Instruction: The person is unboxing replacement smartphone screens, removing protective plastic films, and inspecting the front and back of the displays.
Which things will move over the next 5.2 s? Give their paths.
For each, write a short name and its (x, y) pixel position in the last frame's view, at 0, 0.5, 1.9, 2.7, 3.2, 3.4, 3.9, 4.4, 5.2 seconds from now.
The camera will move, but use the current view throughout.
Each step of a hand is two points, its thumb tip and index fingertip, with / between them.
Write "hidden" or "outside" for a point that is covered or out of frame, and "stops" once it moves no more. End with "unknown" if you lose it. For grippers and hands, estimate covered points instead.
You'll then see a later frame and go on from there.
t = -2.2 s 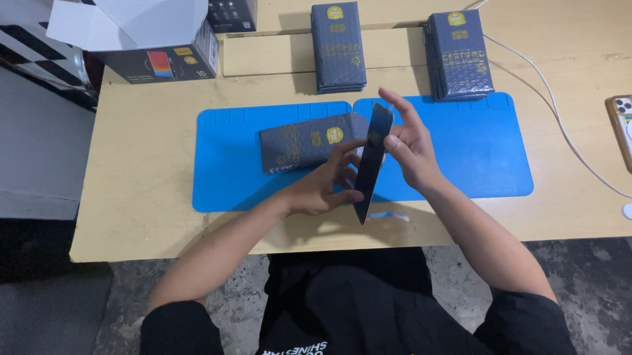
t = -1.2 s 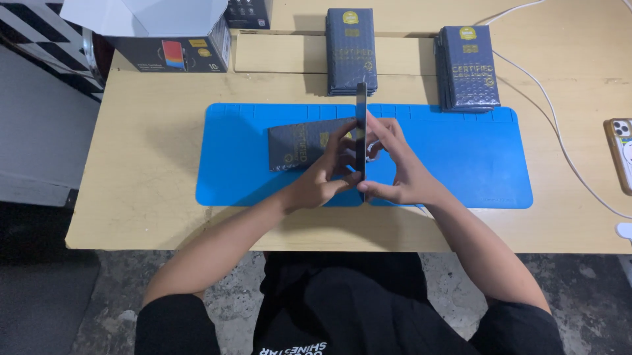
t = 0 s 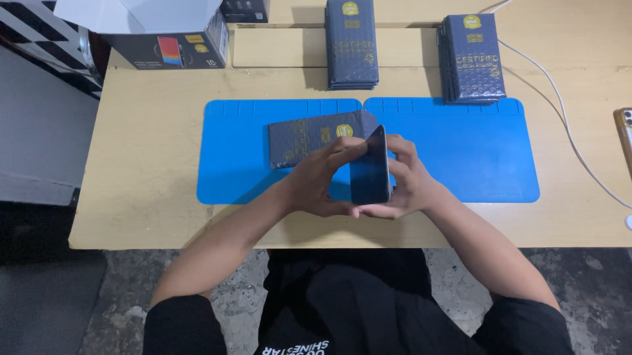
smartphone screen with flex cable: (370, 170) (377, 153) (370, 143) (368, 123) (352, 95) (357, 93) (362, 93) (360, 94) (407, 64)
left hand: (363, 218)/(370, 144) (373, 210)/(369, 132) (368, 197)/(362, 123) (338, 146)/(364, 151) (349, 146)/(348, 101) (362, 169)/(362, 128) (355, 143)/(369, 160) (364, 148)/(363, 166) (369, 163)/(378, 159)
right hand: (358, 207)/(373, 159) (377, 194)/(380, 135) (370, 181)/(374, 109) (368, 143)/(409, 86) (366, 152)/(357, 145) (376, 146)/(364, 137) (377, 133)/(364, 126) (367, 139)/(359, 130) (404, 108)/(398, 94)

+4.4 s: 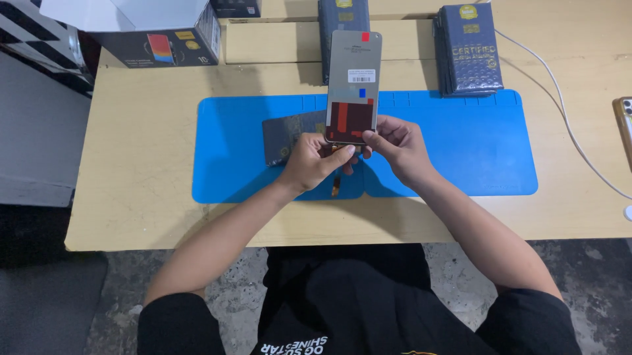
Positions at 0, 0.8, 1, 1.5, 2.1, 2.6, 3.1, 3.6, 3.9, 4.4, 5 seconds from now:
smartphone screen with flex cable: (354, 89) (401, 57) (408, 54) (355, 81) (337, 106) (336, 131) (352, 90) (367, 141) (371, 169) (343, 105) (357, 125)
left hand: (359, 144)/(358, 162) (364, 159)/(373, 154) (370, 168)/(374, 144) (354, 164)/(370, 159) (347, 146)/(366, 148) (339, 146)/(356, 152) (348, 141)/(353, 142) (334, 143)/(320, 117) (341, 156)/(349, 151) (327, 126)/(307, 87) (338, 128)/(351, 125)
right hand: (362, 134)/(354, 125) (399, 102)/(393, 88) (407, 96)/(400, 81) (364, 122)/(354, 112) (372, 138)/(357, 142) (369, 142)/(359, 158) (367, 144)/(363, 141) (362, 137)/(358, 133) (369, 134)/(363, 128) (359, 156)/(365, 92) (388, 144)/(360, 137)

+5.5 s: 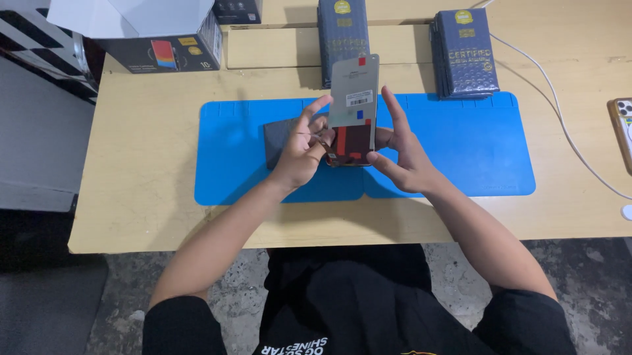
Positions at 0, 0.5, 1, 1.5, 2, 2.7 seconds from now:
smartphone screen with flex cable: (353, 110) (361, 133) (358, 112) (335, 96) (344, 97) (336, 77)
clear protective film with yellow label: hidden hidden (358, 112) (335, 96) (344, 97) (340, 119)
left hand: (335, 130)/(332, 92) (329, 133)/(341, 105) (316, 115)/(310, 92) (297, 103)/(295, 92) (321, 113)/(316, 99) (318, 113)/(316, 106)
right hand: (369, 155)/(383, 90) (387, 111)/(389, 113) (394, 110)/(394, 109) (386, 116)/(388, 102) (402, 97)/(403, 97) (375, 138)/(376, 140)

